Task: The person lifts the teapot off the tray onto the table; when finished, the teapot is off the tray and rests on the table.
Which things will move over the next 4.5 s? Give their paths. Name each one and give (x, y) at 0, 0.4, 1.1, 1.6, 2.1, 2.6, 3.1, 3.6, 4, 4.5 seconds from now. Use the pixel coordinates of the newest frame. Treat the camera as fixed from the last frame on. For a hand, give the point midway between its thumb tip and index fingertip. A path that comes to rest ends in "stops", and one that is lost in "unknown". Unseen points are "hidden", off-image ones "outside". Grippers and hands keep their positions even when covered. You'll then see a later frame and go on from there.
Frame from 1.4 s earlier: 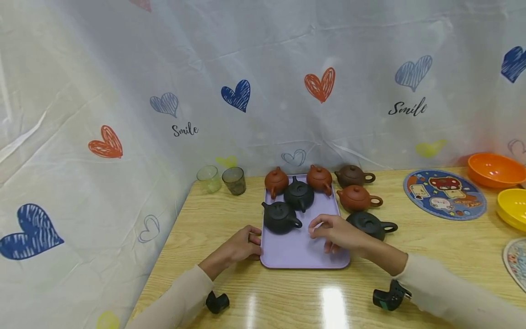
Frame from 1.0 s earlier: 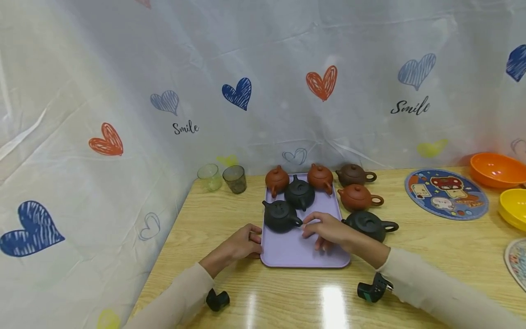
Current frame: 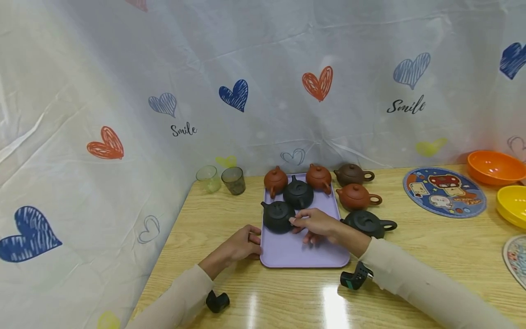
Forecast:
large black teapot: (279, 217) (278, 217) (280, 217) (282, 211) (287, 211) (302, 214) (325, 228) (348, 243) (359, 253) (370, 260)
right hand: (290, 223) (289, 222) (292, 222) (296, 217) (304, 216) (321, 219) (350, 233) (377, 248) (389, 257) (400, 264)

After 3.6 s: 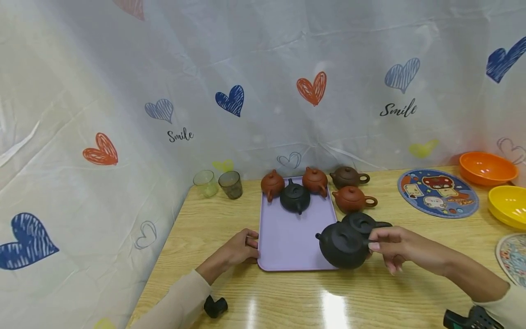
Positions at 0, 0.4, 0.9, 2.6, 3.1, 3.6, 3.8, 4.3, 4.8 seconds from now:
large black teapot: (344, 245) (356, 254) (367, 261) (374, 270) stops
right hand: (373, 249) (385, 258) (396, 264) (403, 269) (401, 227) (328, 201) (307, 197) (297, 204) (297, 210)

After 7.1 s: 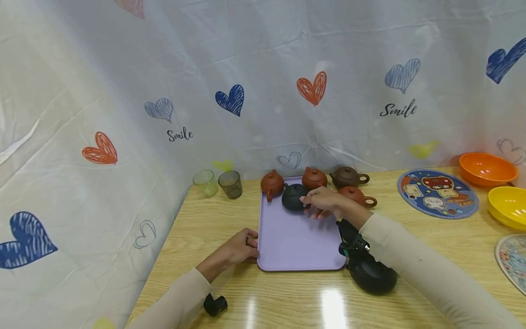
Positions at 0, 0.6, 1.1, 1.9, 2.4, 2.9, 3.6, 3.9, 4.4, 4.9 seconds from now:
small black teapot: (296, 197) (295, 196) (304, 192) (348, 183) (376, 177) (387, 183) (384, 190) stops
right hand: (301, 203) (305, 200) (319, 196) (368, 184) (397, 179) (407, 184) (400, 187) (400, 184) stops

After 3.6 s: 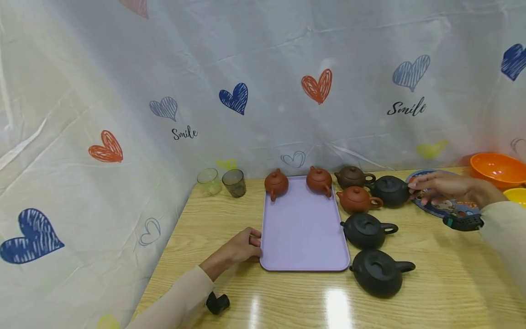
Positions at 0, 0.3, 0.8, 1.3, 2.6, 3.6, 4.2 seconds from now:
right hand: (408, 188) (407, 185) (407, 184) (407, 183) (343, 160) (279, 186) (270, 195)

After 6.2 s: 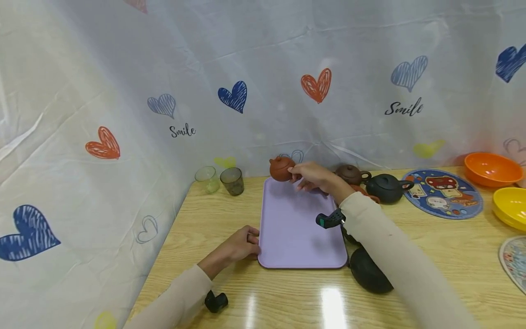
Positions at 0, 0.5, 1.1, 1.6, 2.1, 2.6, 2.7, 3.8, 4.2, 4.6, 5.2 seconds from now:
red clay teapot: (282, 169) (291, 165) (311, 168) (335, 176) (361, 190) (389, 196) (393, 198) (401, 212) stops
right hand: (290, 175) (305, 171) (328, 173) (356, 181) (384, 193) (414, 202) (418, 204) (425, 219) (421, 219) (422, 217) (421, 213)

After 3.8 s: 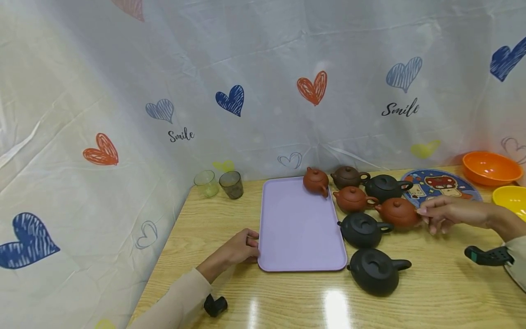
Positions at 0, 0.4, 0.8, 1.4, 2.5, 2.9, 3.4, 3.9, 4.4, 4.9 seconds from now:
right hand: (424, 219) (420, 220) (421, 218) (419, 213) (392, 176) (346, 174) (322, 175) (319, 172) (320, 174) (316, 184)

